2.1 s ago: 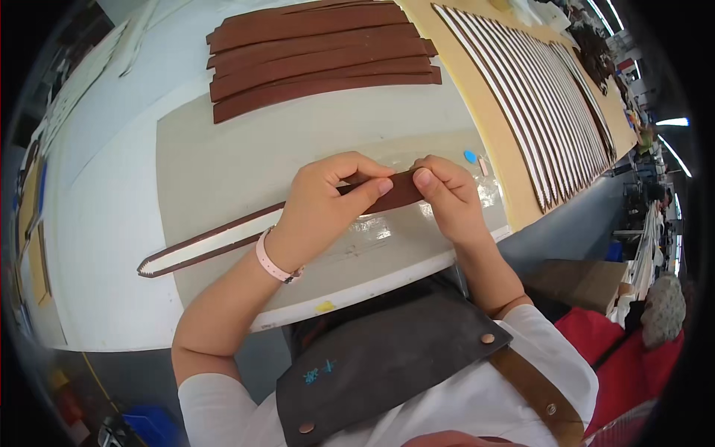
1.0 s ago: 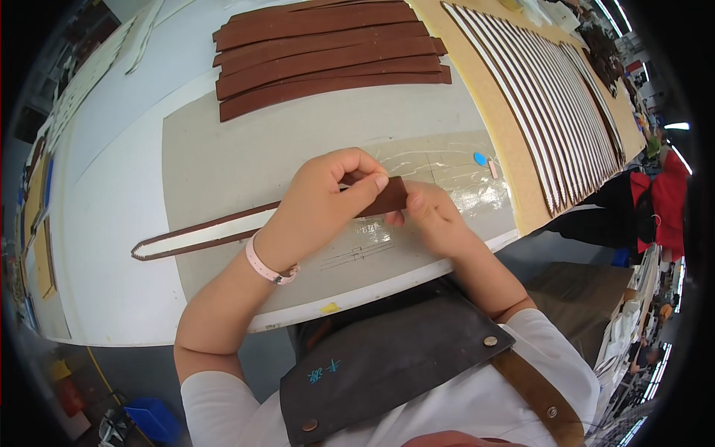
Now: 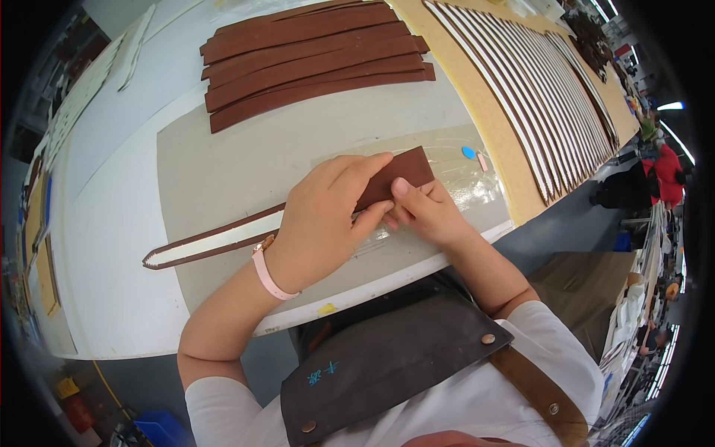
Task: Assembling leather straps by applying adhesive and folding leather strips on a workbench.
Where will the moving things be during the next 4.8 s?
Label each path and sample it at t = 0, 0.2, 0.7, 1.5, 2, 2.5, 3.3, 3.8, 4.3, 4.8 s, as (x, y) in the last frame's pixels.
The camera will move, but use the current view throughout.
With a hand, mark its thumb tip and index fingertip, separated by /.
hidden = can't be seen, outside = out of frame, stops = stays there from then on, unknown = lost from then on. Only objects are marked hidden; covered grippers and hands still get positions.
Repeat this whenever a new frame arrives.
brown leather strap with white lining: (273, 220) (273, 226) (361, 199) (359, 191) (379, 189) (289, 215) (296, 215) (330, 198) (323, 200) (329, 205)
left hand: (381, 206)/(386, 155) (373, 199)/(386, 158) (355, 192)/(371, 171) (376, 204)/(388, 161) (369, 216)/(389, 155) (375, 213)/(390, 183) (369, 209)/(384, 183) (331, 220)/(348, 192) (334, 221)/(342, 198) (332, 224)/(345, 204)
right hand: (392, 180)/(406, 220) (416, 155)/(421, 208) (425, 151)/(409, 180) (381, 204)/(382, 233) (412, 174)/(402, 195) (437, 201)/(431, 185) (418, 215)/(418, 194) (417, 211)/(415, 190) (421, 206)/(417, 188) (424, 206)/(420, 188)

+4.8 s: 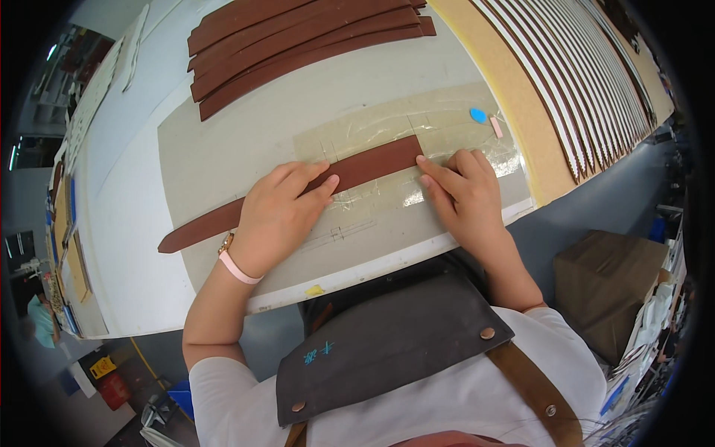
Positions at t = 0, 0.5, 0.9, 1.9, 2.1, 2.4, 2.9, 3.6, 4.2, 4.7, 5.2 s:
brown leather strap with white lining: (318, 181) (347, 172) (348, 171) (257, 207) (256, 207) (255, 207) (258, 209) (233, 216) (258, 220) (347, 179) (333, 180)
small blue chalk piece: (478, 115) (478, 115) (479, 115) (353, 187) (361, 183) (350, 157) (348, 164) (425, 89) stops
left hand: (324, 200)/(335, 180) (322, 199)/(336, 180) (320, 199)/(333, 180) (328, 202)/(341, 181) (328, 203)/(341, 182) (325, 204)/(340, 182) (329, 206)/(342, 184) (317, 206)/(331, 147) (79, 277)/(84, 197) (196, 244)/(216, 203) (185, 241)/(176, 216)
right hand: (427, 179)/(421, 158) (448, 167)/(445, 143) (482, 120)/(488, 115) (364, 191)/(365, 185) (369, 183)/(368, 177) (360, 159)/(357, 151) (356, 166)/(354, 157) (459, 117)/(466, 79) (405, 223)/(388, 155) (433, 179)/(439, 151) (439, 178)/(447, 150)

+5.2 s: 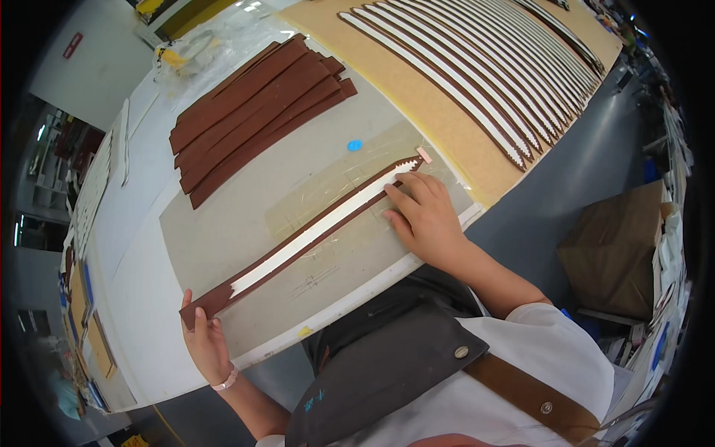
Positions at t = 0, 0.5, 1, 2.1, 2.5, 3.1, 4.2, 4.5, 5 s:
brown leather strap with white lining: (303, 239) (306, 233) (307, 233) (367, 194) (368, 192) (368, 191) (356, 191) (332, 216) (328, 222)
left hand: (196, 307)/(186, 289) (200, 310)/(185, 295) (204, 312)/(189, 297) (338, 228)/(358, 203) (338, 224)/(361, 203) (337, 225)/(358, 205) (337, 233)/(357, 215) (348, 233)/(347, 216) (334, 240)/(320, 207)
right hand: (390, 215)/(389, 189) (392, 213)/(391, 185) (392, 214)/(391, 187) (392, 216)/(391, 188) (393, 216)/(392, 189) (408, 211)/(403, 185) (379, 209)/(364, 188) (374, 210)/(357, 187) (370, 208)/(358, 187)

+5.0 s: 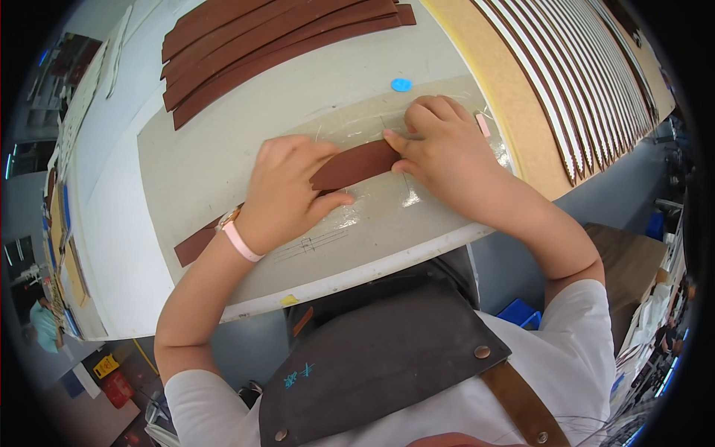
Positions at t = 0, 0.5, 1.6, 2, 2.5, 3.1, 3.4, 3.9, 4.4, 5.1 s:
brown leather strap with white lining: (342, 171) (353, 156) (358, 158) (367, 163) (363, 167) (364, 165) (362, 166) (354, 168) (364, 163) (310, 222)
left hand: (344, 195)/(336, 151) (359, 188)/(380, 154) (362, 179)/(383, 163) (350, 180)/(369, 155) (342, 169)/(359, 152) (348, 168)/(346, 156) (349, 166)/(350, 153) (352, 181)/(357, 148) (361, 186)/(360, 150) (345, 221)/(352, 211)
right hand: (397, 166)/(389, 136) (396, 163)/(389, 132) (417, 186)/(404, 156) (398, 203)/(413, 189) (395, 202)/(408, 185) (393, 206)/(405, 175) (376, 208)/(388, 176) (369, 206)/(380, 171) (397, 184)/(397, 153) (371, 217)/(369, 217)

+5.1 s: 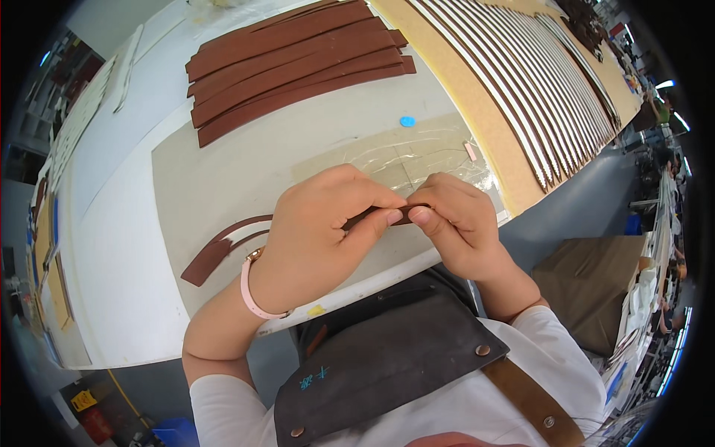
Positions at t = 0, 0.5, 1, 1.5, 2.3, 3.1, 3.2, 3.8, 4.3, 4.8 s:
brown leather strap with white lining: (357, 219) (399, 246) (342, 229) (403, 184) (403, 221) (355, 192) (349, 194) (343, 193) (337, 196) (340, 199)
left hand: (388, 216)/(394, 206) (393, 236)/(394, 223) (391, 247)/(393, 232) (370, 200)/(388, 174) (401, 244)/(408, 194) (343, 185)/(359, 171) (338, 183)/(357, 171) (328, 182)/(348, 171) (322, 186)/(350, 172) (323, 191)/(356, 178)
right hand: (408, 211)/(403, 214) (408, 238)/(428, 251) (375, 261)/(406, 266) (493, 179)/(473, 226) (408, 193)/(389, 185) (516, 391)/(486, 393) (529, 403)/(501, 412) (526, 431)/(521, 398) (522, 428)/(515, 405) (435, 254)/(423, 248)

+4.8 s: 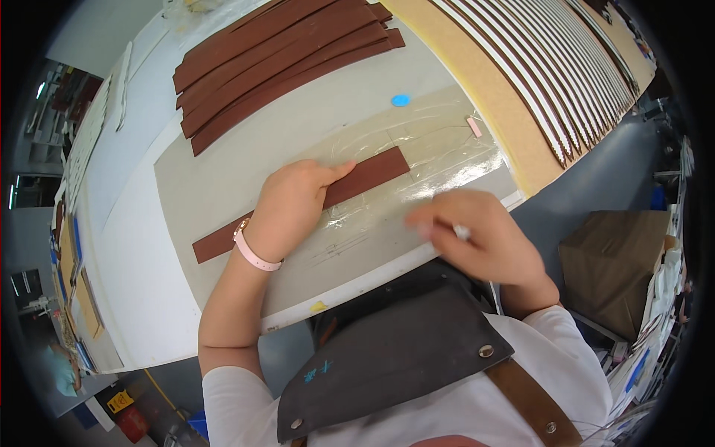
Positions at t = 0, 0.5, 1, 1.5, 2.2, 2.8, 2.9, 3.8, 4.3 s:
brown leather strap with white lining: (335, 190) (328, 196) (328, 194) (329, 195) (311, 197) (312, 201) (313, 201) (257, 236) (253, 239)
small blue chalk piece: (400, 101) (400, 101) (400, 101) (400, 101) (400, 101) (400, 101) (400, 101) (382, 124) (331, 179)
left hand: (316, 185)/(350, 166) (310, 189)/(343, 170) (309, 191)/(341, 171) (309, 190)/(342, 170) (319, 218)/(333, 192) (309, 221)/(323, 200) (308, 224)/(324, 199) (307, 234)/(327, 201) (310, 230)/(327, 201)
right hand: (431, 248)/(416, 242) (422, 194)/(399, 169) (419, 196)/(398, 169) (416, 197)/(396, 172) (420, 195)/(398, 174) (422, 190)/(404, 173) (422, 190)/(405, 173) (389, 118)/(391, 113) (342, 175)/(341, 171)

